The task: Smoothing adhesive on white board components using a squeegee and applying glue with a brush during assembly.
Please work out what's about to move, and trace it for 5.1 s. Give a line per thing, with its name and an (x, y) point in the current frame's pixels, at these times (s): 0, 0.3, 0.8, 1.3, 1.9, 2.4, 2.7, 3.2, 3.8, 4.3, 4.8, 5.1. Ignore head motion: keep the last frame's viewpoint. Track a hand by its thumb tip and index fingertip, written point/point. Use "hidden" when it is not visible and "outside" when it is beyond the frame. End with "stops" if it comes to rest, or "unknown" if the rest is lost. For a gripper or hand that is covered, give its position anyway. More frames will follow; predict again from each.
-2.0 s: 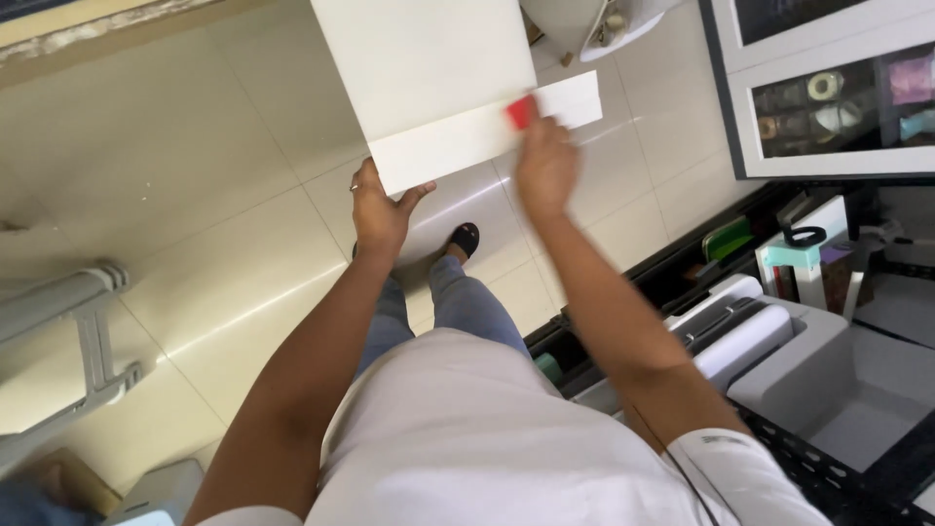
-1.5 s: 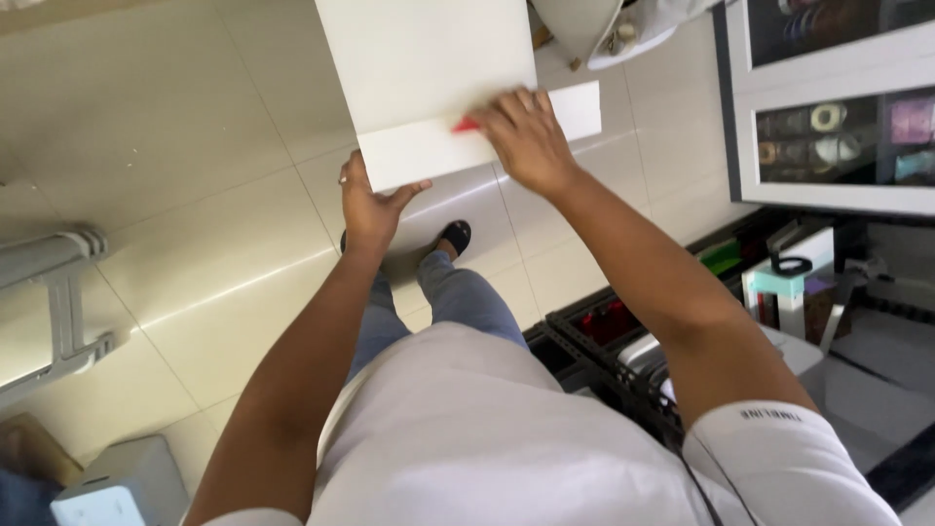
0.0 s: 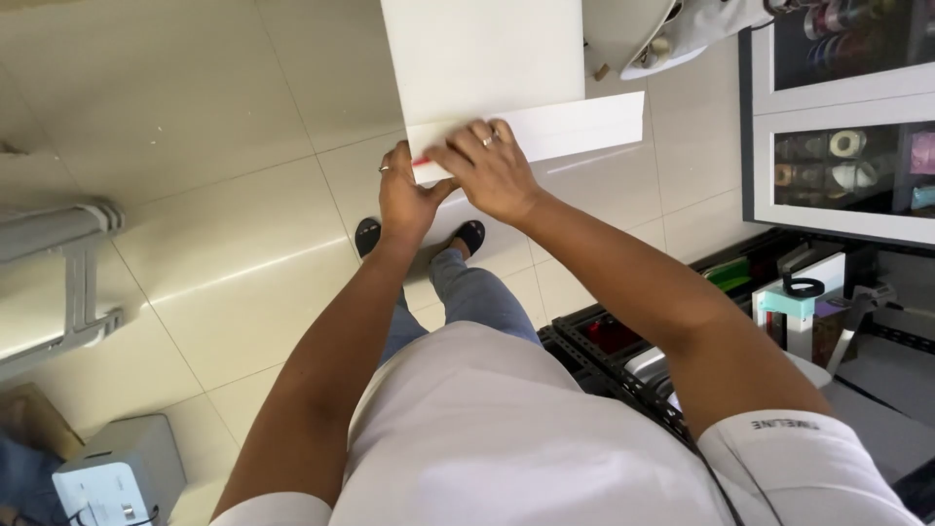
red squeegee: (422, 161) (423, 164) (560, 117) (502, 132) (439, 145) (394, 152) (578, 125) (608, 137) (451, 152) (436, 153) (451, 149) (427, 154)
left hand: (462, 176)/(423, 152) (461, 176)/(425, 153) (472, 176)/(428, 146) (472, 174)/(426, 144) (470, 176)/(428, 144) (446, 175)/(424, 141) (469, 179)/(420, 143) (464, 178)/(422, 145) (462, 172)/(425, 145) (440, 175)/(422, 151) (449, 178)/(425, 152) (437, 179)/(417, 155)
right hand: (440, 165)/(427, 155) (441, 162)/(426, 157) (567, 123)/(557, 110) (520, 133)/(507, 118) (462, 149)/(445, 128) (440, 158)/(397, 131) (577, 144)/(587, 127) (581, 149)/(603, 135) (450, 171)/(473, 142) (438, 174)/(460, 147) (439, 170)/(462, 142) (419, 174)/(441, 147)

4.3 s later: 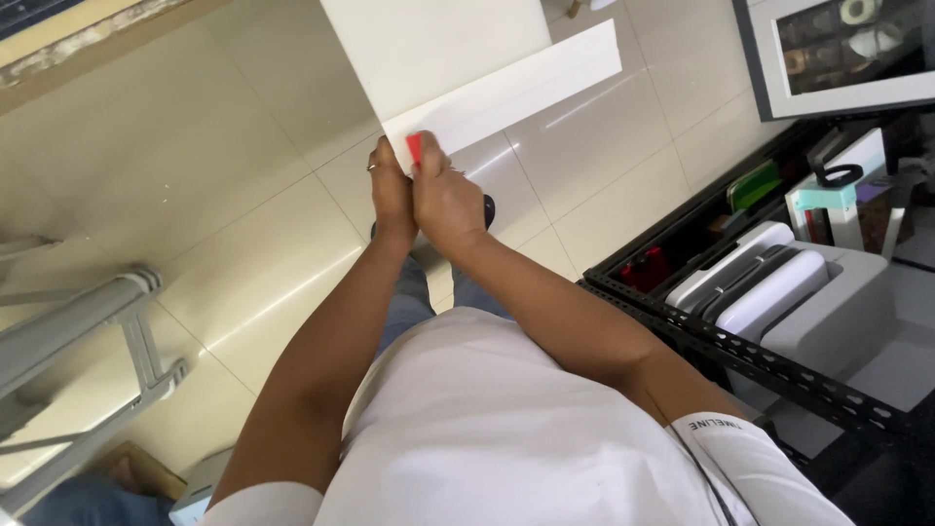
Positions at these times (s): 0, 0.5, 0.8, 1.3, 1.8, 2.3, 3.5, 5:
red squeegee: (416, 149) (429, 142) (408, 153) (439, 131) (532, 105) (425, 140) (422, 140) (533, 100)
right hand: (423, 169)/(438, 136) (423, 164)/(438, 131) (405, 174)/(419, 142) (442, 151)/(451, 115) (511, 127)/(530, 94) (434, 163)/(444, 126) (425, 165)/(433, 130) (511, 133)/(524, 101)

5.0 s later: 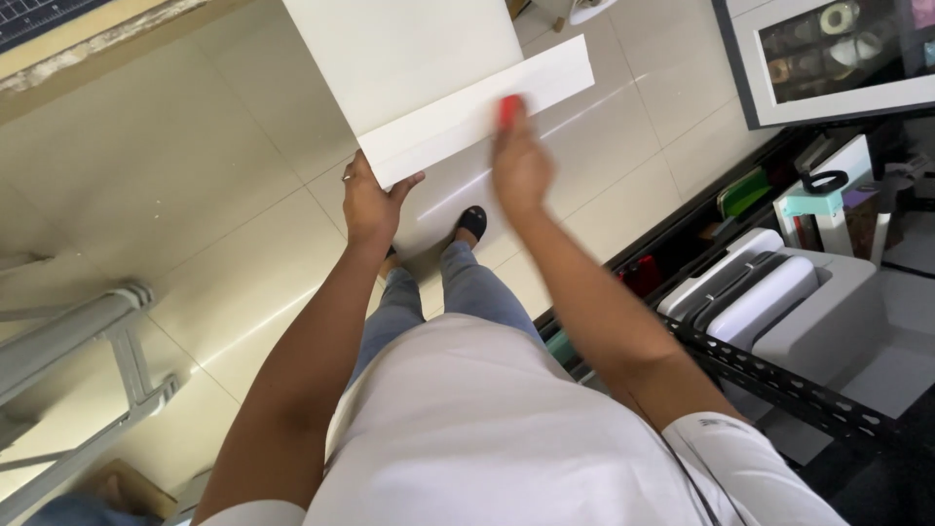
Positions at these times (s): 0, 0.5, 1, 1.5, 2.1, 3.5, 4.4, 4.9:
red squeegee: (510, 111) (384, 163) (426, 150) (408, 159) (411, 146) (469, 115) (563, 87) (505, 116)
long white board strip: (478, 111) (472, 116) (473, 117) (473, 117) (472, 119) (439, 135) (429, 139) (427, 139)
left hand: (416, 175)/(373, 155) (416, 176)/(375, 158) (408, 181)/(372, 160) (400, 185)/(371, 158) (400, 185)/(371, 159) (382, 199)/(351, 180) (373, 203)/(343, 189) (374, 204)/(340, 195)
right hand: (490, 143)/(501, 112) (408, 178)/(411, 141) (414, 176)/(423, 139) (400, 180)/(410, 146) (400, 174)/(406, 138) (478, 139)/(485, 111) (561, 110)/(568, 73) (528, 126)/(528, 95)

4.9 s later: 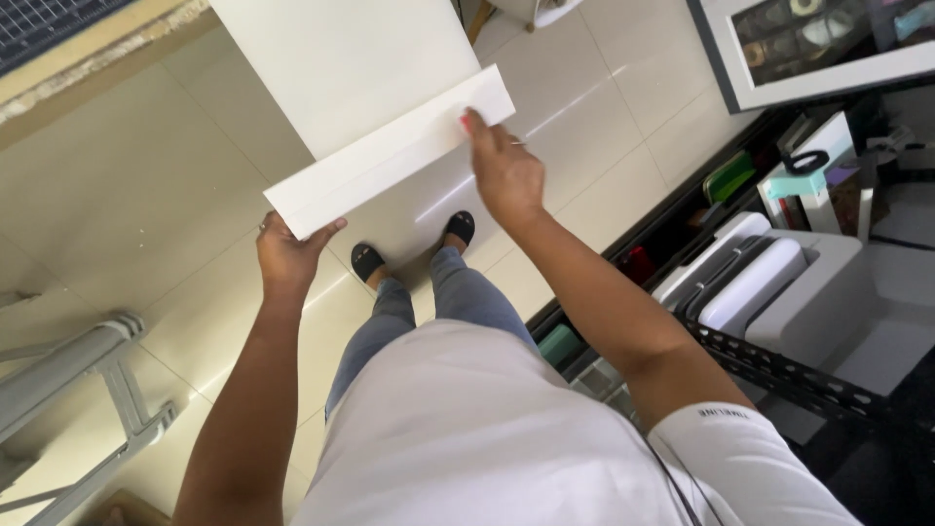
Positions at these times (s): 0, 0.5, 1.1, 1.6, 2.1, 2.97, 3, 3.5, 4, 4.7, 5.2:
red squeegee: (467, 123) (518, 108) (498, 104) (504, 114) (494, 107) (470, 123) (493, 105) (532, 86) (438, 133) (532, 92) (492, 101)
left hand: (341, 219)/(307, 213) (358, 199)/(301, 167) (466, 143)/(464, 119) (467, 143)/(466, 120) (468, 142)/(468, 119) (441, 158)/(437, 128) (438, 159)/(434, 129) (430, 164)/(426, 130) (429, 163)/(423, 123) (432, 161)/(432, 123) (475, 136)/(466, 119)
right hand: (492, 131)/(488, 100) (533, 104)/(523, 99) (510, 96)/(500, 95) (524, 95)/(504, 104) (522, 93)/(496, 100) (485, 136)/(483, 106) (505, 124)/(505, 94) (524, 116)/(530, 95) (471, 143)/(464, 118) (541, 97)/(542, 78) (525, 89)/(496, 96)

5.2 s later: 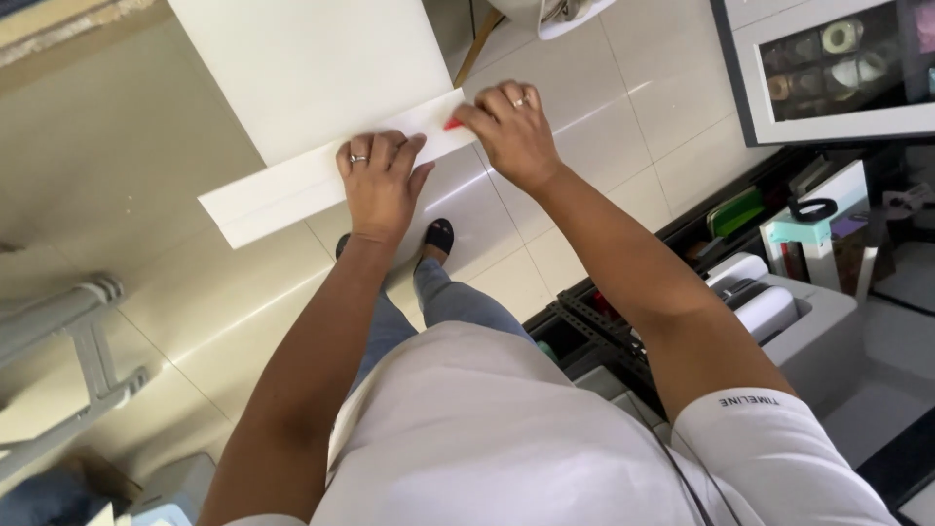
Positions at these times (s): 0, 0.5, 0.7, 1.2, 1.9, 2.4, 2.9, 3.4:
red squeegee: (454, 123) (456, 128) (448, 121) (459, 145) (462, 133) (463, 144) (461, 101) (483, 127)
right hand: (491, 114)/(459, 117) (471, 120)/(461, 122) (484, 104)/(454, 113) (475, 119)/(459, 124) (480, 114)/(461, 121) (486, 118)/(464, 127) (477, 103)/(464, 98) (487, 125)/(478, 121)

